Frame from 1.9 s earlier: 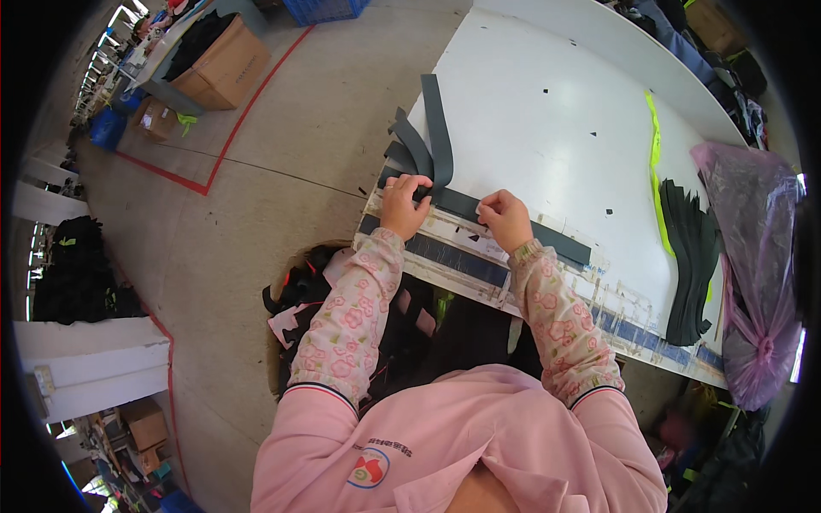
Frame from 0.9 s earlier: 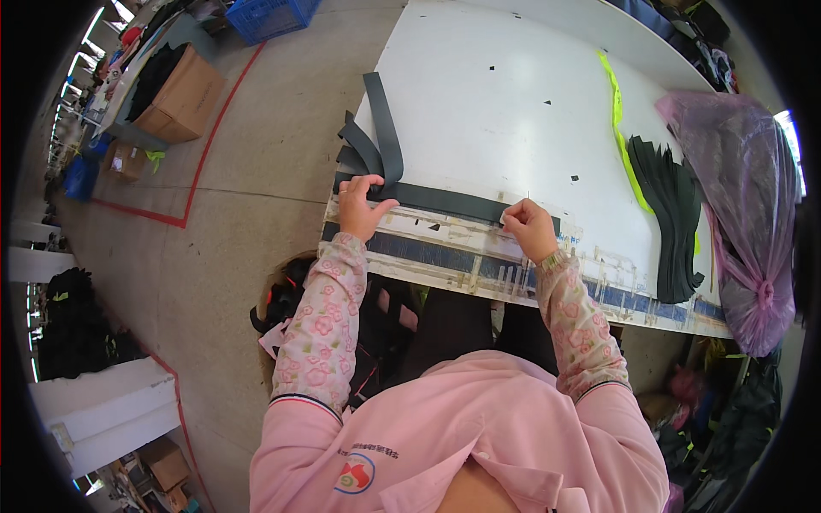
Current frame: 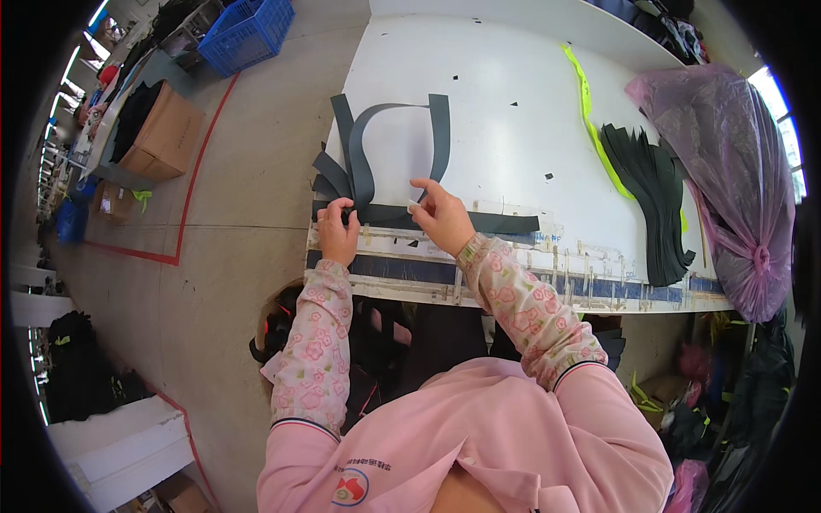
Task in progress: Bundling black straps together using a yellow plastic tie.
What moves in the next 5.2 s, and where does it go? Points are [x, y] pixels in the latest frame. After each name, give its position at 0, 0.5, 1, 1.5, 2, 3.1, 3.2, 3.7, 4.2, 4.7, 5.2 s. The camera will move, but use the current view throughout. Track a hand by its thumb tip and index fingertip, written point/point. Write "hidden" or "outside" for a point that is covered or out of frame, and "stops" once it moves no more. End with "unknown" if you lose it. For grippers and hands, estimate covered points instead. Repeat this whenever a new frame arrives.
small white chalk piece: [412, 205] [366, 208] [387, 212] hidden hidden [482, 239] [482, 240] [488, 229] [439, 269] [388, 215] [438, 216]
left hand: [354, 215]/[350, 204] [360, 213]/[354, 202] [362, 214]/[355, 202] [367, 219]/[357, 201] [371, 218]/[358, 199] [365, 220]/[354, 202] [365, 220]/[354, 202] [373, 223]/[352, 203] [368, 217]/[352, 203] [362, 214]/[353, 203] [365, 210]/[357, 200]
right hand: [414, 212]/[415, 186] [372, 213]/[370, 201] [390, 213]/[392, 207] [383, 215]/[384, 210] [383, 216]/[386, 210] [488, 236]/[490, 233] [486, 236]/[489, 234] [491, 228]/[492, 228] [443, 269]/[440, 233] [391, 219]/[391, 207] [381, 218]/[383, 213]

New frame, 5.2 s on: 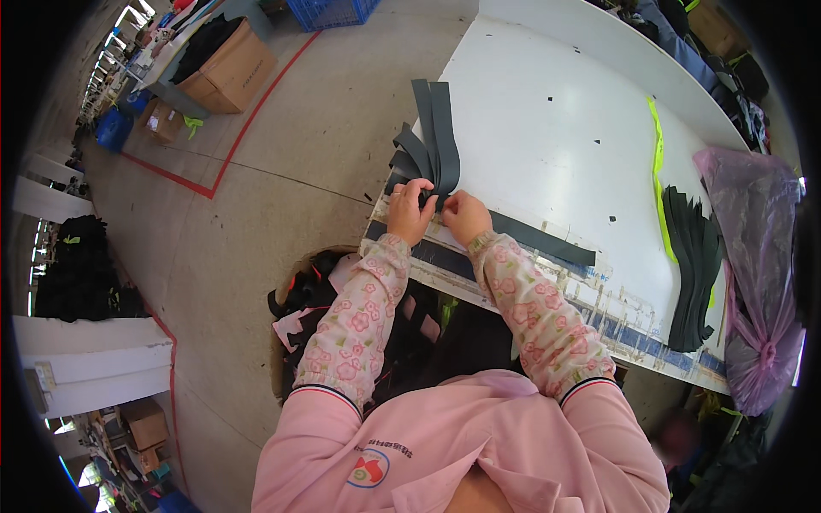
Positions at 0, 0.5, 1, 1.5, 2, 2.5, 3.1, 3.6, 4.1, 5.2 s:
small bunch of black straps: [440, 192] [446, 204] [450, 207] [447, 197] [455, 160] [589, 119] [687, 268] [697, 268] stops
neon yellow tie strip: [657, 183] [657, 183] [657, 183] [657, 183] [657, 183] [657, 183] [657, 183] [646, 218] [627, 227] [658, 232]
small white chalk piece: [504, 225] [543, 239] [538, 250] [593, 288] [605, 318] hidden hidden hidden hidden hidden
left hand: [435, 199]/[430, 187] [434, 199]/[429, 186] [432, 199]/[427, 187] [427, 209]/[424, 181] [452, 153]/[456, 137] [618, 60]/[614, 42] [660, 299]/[666, 282] [654, 252]/[644, 245] [644, 205]/[637, 210] [675, 218]/[671, 216]
right hand: [447, 211]/[450, 206] [547, 238]/[549, 239] [543, 248]/[546, 246] [595, 287]/[595, 287] [607, 320]/[606, 316] [552, 387]/[553, 385] [605, 397]/[606, 394] [699, 292]/[702, 295] [722, 296]/[717, 295] [729, 299]/[725, 299]

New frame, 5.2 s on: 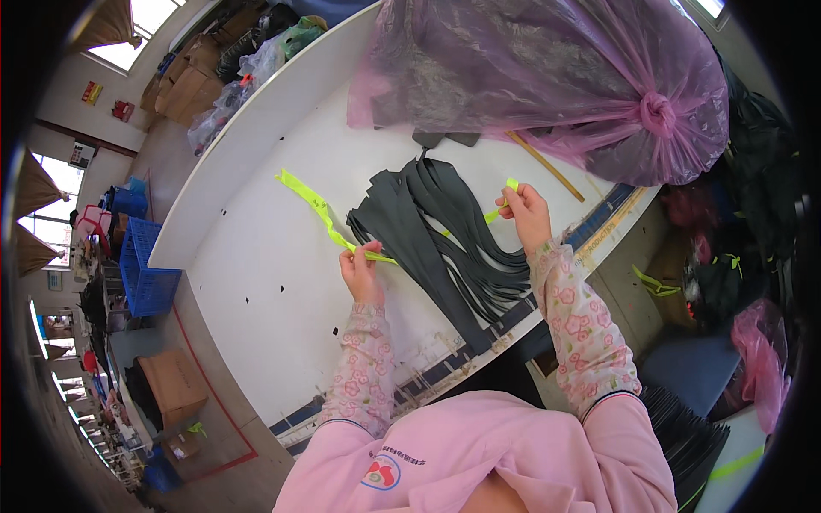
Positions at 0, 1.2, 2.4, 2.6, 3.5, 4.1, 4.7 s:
large bundle of black straps: [449, 237] [444, 250] [429, 250] [426, 258] [428, 252] [434, 248] [432, 233]
neon yellow tie strip: [378, 258] [423, 228] [416, 243] [415, 252] [422, 247] [412, 264] [403, 236]
left hand: [363, 245]/[362, 244] [413, 201]/[432, 217] [346, 241]/[363, 266] [333, 252]/[349, 277] [418, 228]/[417, 239] [426, 246]/[431, 242] [393, 237]/[387, 238]
right hand: [506, 190]/[504, 194] [449, 298]/[460, 295] [479, 222]/[483, 219] [484, 223]/[489, 222] [465, 242]/[467, 240] [440, 222]/[431, 215] [449, 226]/[454, 232]

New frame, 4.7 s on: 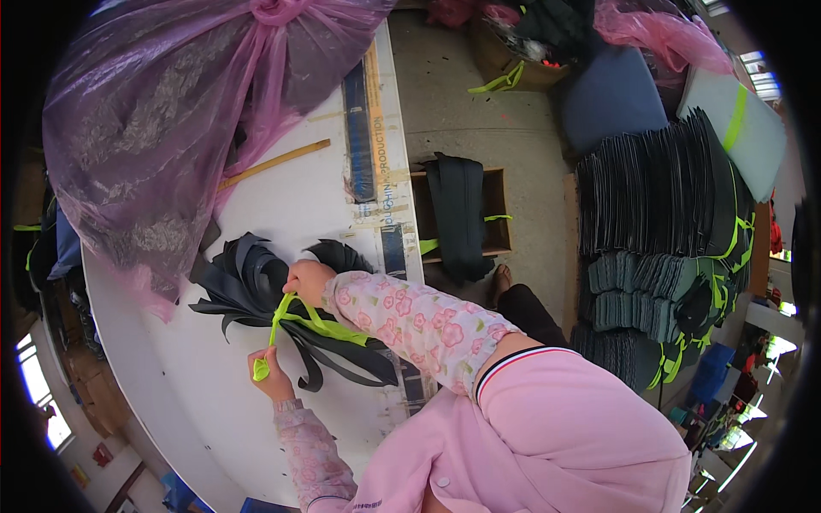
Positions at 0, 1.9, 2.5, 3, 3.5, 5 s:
large bundle of black straps: [289, 305] [596, 71] [562, 2] hidden hidden hidden
neon yellow tie strip: [289, 315] [598, 72] outside hidden hidden hidden
bundle of wide dark straps: [458, 218] [458, 218] [458, 218] [458, 218] [458, 218] [450, 201]
neon yellow tie strip: [428, 245] [428, 245] [428, 245] [428, 245] [504, 245] [463, 231]
left hand: [270, 349]/[269, 352] [526, 265]/[523, 269] [527, 259]/[525, 263] [436, 264]/[437, 268] [412, 254]/[409, 266] [484, 206]/[485, 202]
right hand: [285, 293]/[294, 290] [602, 84]/[594, 71] [578, 68]/[574, 58] [519, 228]/[513, 224] [515, 230]/[513, 228] [480, 211]/[476, 213]

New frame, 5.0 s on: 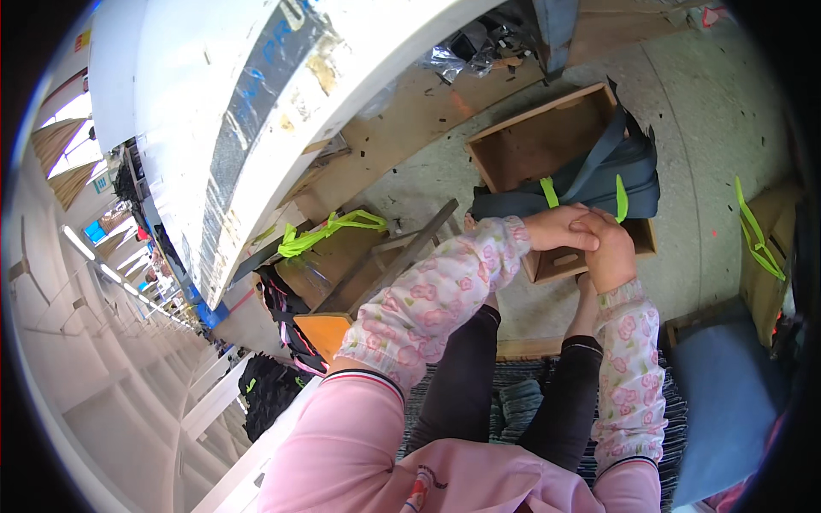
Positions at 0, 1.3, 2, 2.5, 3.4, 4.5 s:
bundle of wide dark straps: [584, 189] [590, 182] [578, 188] [587, 202] [604, 192] [608, 187]
neon yellow tie strip: [552, 194] [556, 184] [541, 197] [548, 217] [567, 211] [550, 217]
left hand: [597, 241]/[603, 234] [548, 202]/[556, 200] [480, 129]/[496, 140] [529, 154]/[531, 154] [549, 249]/[554, 215] [550, 203]/[556, 198]
right hand: [585, 231]/[580, 223] [558, 240]/[559, 232] [568, 254]/[574, 262] [566, 276]/[568, 285] [576, 269]/[573, 283] [569, 219]/[564, 210]

